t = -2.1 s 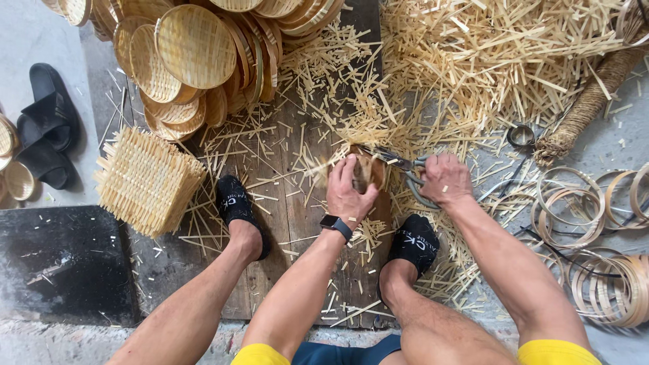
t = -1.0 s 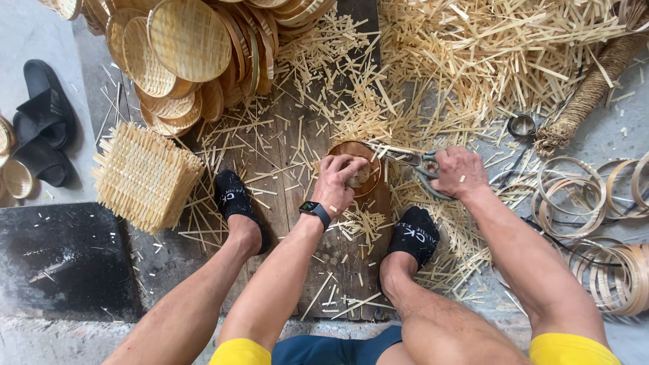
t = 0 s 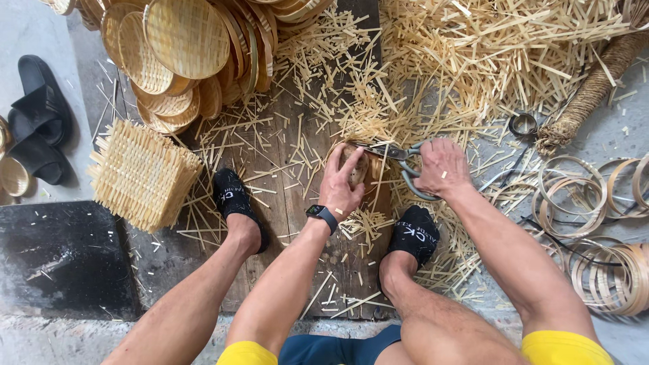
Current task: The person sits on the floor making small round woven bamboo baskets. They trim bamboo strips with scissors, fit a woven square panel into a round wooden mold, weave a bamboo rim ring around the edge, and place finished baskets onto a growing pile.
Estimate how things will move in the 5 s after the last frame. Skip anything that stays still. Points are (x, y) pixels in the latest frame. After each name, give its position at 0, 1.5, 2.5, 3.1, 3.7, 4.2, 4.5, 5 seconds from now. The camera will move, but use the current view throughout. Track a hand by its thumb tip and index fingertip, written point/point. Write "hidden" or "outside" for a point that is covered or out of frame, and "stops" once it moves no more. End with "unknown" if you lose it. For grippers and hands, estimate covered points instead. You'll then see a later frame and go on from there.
large metal scissors: (403, 157) (450, 145) (459, 143) stops
round wooden mold: (354, 168) (358, 170) (363, 171) (384, 172) (394, 171) (404, 164) (384, 161) (375, 159)
small round bamboo basket: (354, 166) (358, 170) (364, 176) (370, 163) (344, 168) outside outside hidden
woven bamboo panel: (142, 172) (142, 172) (142, 172) (142, 172) (142, 172) (142, 172) (142, 172) (142, 159)
left hand: (359, 186)/(362, 149) (346, 154)/(327, 141) (347, 183)/(349, 182) (361, 165)/(358, 161) (330, 134)/(329, 160) (264, 45)/(269, 31) (361, 153)/(366, 156) (195, 171)/(171, 153)
right hand: (417, 171)/(435, 157) (455, 172)/(477, 152) (386, 176)/(383, 182) (376, 175)/(384, 175) (404, 176)/(394, 160) (415, 166)/(408, 152) (410, 145)/(390, 151) (397, 163)/(393, 165)

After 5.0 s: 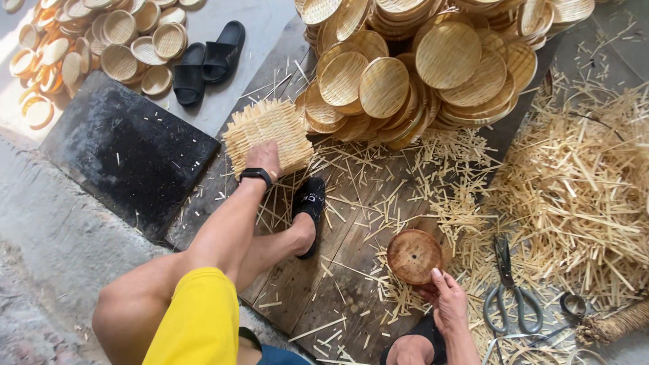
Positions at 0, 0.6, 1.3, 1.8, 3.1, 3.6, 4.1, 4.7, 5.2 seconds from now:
woven bamboo panel: (267, 137) (270, 140) (411, 255) (391, 259) (420, 274) stops
bamboo rim ring: hidden hidden hidden hidden (449, 282) (427, 285) (447, 300) (433, 253) (426, 249)
left hand: (280, 169)/(274, 145) (257, 158)/(250, 157) (384, 242)/(382, 232) (363, 251)/(361, 239) (451, 242)/(452, 247) (436, 197)/(425, 245) (432, 201)/(422, 242) (430, 202)/(423, 215) (413, 201)/(405, 217)
right hand: (436, 273)/(430, 271) (441, 283)/(434, 283) (435, 270)/(434, 270) (410, 278)/(416, 278) (481, 262)/(489, 265) (414, 255)/(418, 252) (436, 241)/(447, 251) (489, 234)/(469, 249) (467, 254)/(456, 257)

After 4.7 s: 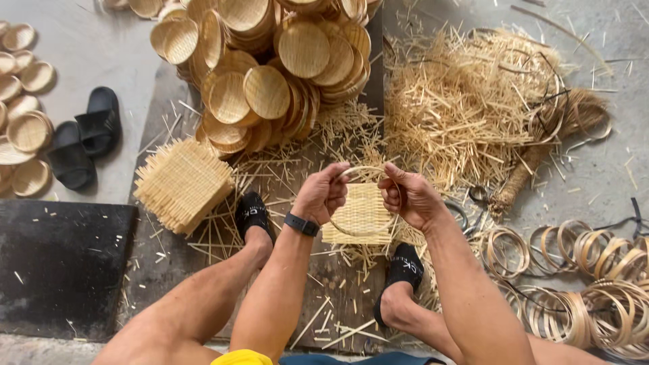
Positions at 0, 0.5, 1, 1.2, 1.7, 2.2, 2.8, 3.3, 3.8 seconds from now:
woven bamboo panel: (357, 214) (357, 214) (354, 222) (353, 222) (354, 219) (355, 221) (363, 226) (362, 231) (358, 228)
bamboo rim ring: (363, 202) (358, 203) (355, 224) (353, 224) (355, 223) (356, 227) stops
left hand: (341, 164)/(341, 176) (331, 172)/(331, 186) (331, 218)/(327, 213) (332, 215)/(328, 210) (334, 217)/(329, 211) (332, 222)/(328, 218) (363, 203)/(364, 198) (362, 203)/(361, 205) (363, 205)/(360, 197)
right hand: (393, 167)/(386, 186) (387, 190)/(381, 197) (378, 219)/(381, 214) (377, 218)/(379, 213) (376, 215)/(377, 210) (377, 220)/(380, 214) (353, 254)/(352, 261) (382, 231)/(383, 235) (390, 212)/(389, 218)

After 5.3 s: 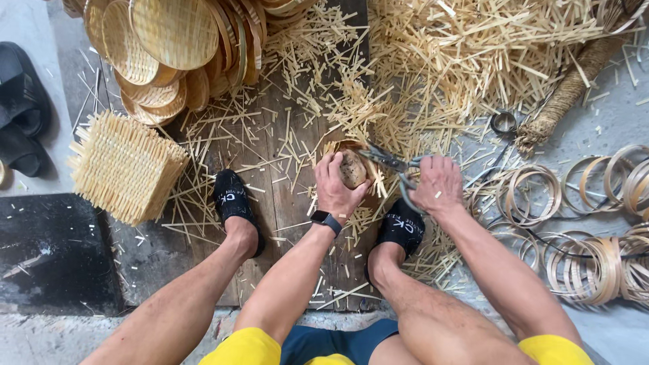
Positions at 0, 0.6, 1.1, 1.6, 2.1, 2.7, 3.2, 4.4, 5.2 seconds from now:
large metal scissors: (402, 168) (415, 159) (403, 161) (391, 160) (398, 159) (392, 156) (393, 157) (441, 135) (441, 135)
round wooden mold: (353, 169) (341, 167) (345, 169) (348, 177) (341, 170) (350, 170) (346, 175) (355, 179) (342, 178)
woven bamboo panel: (352, 165) (340, 165) (344, 166) (347, 175) (341, 168) (349, 168) (346, 174) (356, 171) (341, 181)
bamboo rim ring: (351, 170) (341, 169) (343, 170) (346, 177) (341, 170) (349, 169) (345, 175) (356, 173) (341, 181)
left hand: (365, 185)/(339, 154) (351, 177)/(326, 151) (347, 187)/(349, 154) (334, 192)/(360, 173) (347, 189)/(343, 151) (348, 190)/(352, 152) (333, 193)/(360, 170) (347, 156)/(347, 149) (326, 189)/(332, 190)
right hand: (411, 184)/(430, 173) (425, 166)/(438, 160) (412, 171)/(430, 155) (417, 164)/(423, 160) (416, 162)/(429, 166) (405, 173)/(426, 157) (415, 160)/(420, 153) (378, 171)/(382, 155) (359, 184)/(361, 190)

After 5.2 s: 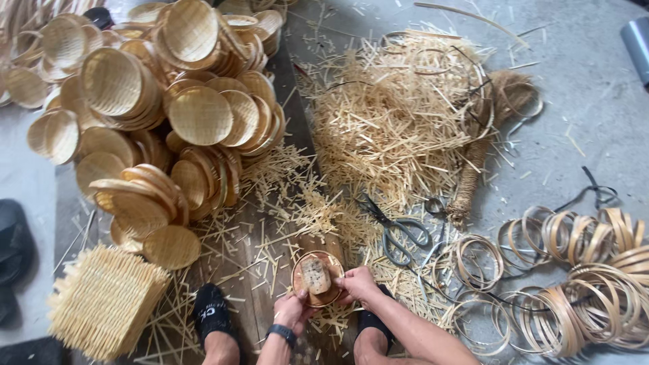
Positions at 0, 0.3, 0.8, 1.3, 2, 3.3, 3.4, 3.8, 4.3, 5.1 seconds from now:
round wooden mold: (317, 277) (316, 269) (335, 271) (353, 259) (330, 261) (319, 256) (319, 256) (319, 256) hidden hidden
woven bamboo panel: (317, 280) (314, 271) (330, 265) (290, 250) hidden hidden hidden hidden hidden hidden
bamboo rim ring: (317, 280) (314, 271) (330, 265) (290, 250) hidden hidden hidden hidden hidden hidden
woven bamboo panel: (107, 301) (107, 301) (107, 301) (107, 301) (107, 301) (105, 288) (86, 288) (141, 256) (301, 270) (307, 277)
left hand: (304, 291)/(310, 292) (301, 274)/(304, 269) (320, 246)/(322, 245) (283, 215)/(285, 226) (316, 252)/(317, 251) (108, 305)/(105, 310) (75, 296)/(73, 305) (128, 276)/(129, 276) (295, 275)/(271, 267) (244, 275)/(214, 270)
right hand: (335, 280)/(337, 285) (340, 265)/(342, 279) (331, 263)/(340, 263) (367, 251)/(354, 246) (346, 247)/(333, 252) (363, 253)/(358, 254) (365, 250)/(359, 251) (363, 242)/(354, 242) (339, 266)/(342, 257) (475, 283)/(483, 280)

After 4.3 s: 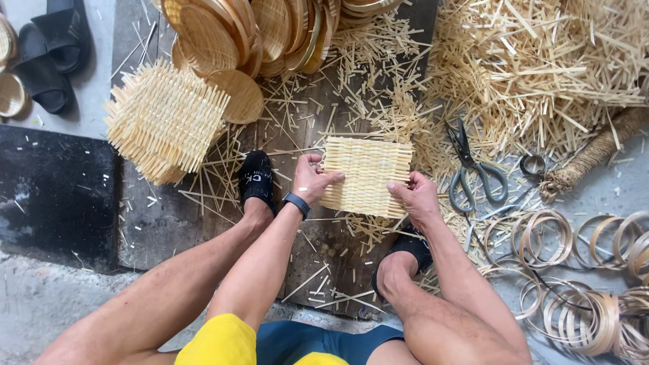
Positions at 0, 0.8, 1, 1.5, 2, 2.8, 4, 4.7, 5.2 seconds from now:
woven bamboo panel: (366, 176) (375, 187) (375, 187) (375, 187) (375, 187) (375, 187) (367, 171) stops
bamboo rim ring: (542, 239) (540, 245) (569, 245) (451, 221) (402, 240) (357, 151) (366, 181) stops
left hand: (341, 177)/(318, 160) (293, 157)/(264, 140) (308, 147)/(284, 122) (424, 121)/(431, 120) (370, 131)/(372, 141) (296, 74)/(316, 96) (339, 163)/(339, 159) (338, 158)/(335, 156) (340, 165)/(337, 161)
right hand: (389, 186)/(395, 179) (514, 257)/(525, 257) (533, 246)/(535, 245) (474, 176)/(484, 135) (391, 153)/(399, 139) (444, 106)/(406, 116) (394, 173)/(398, 168) stops

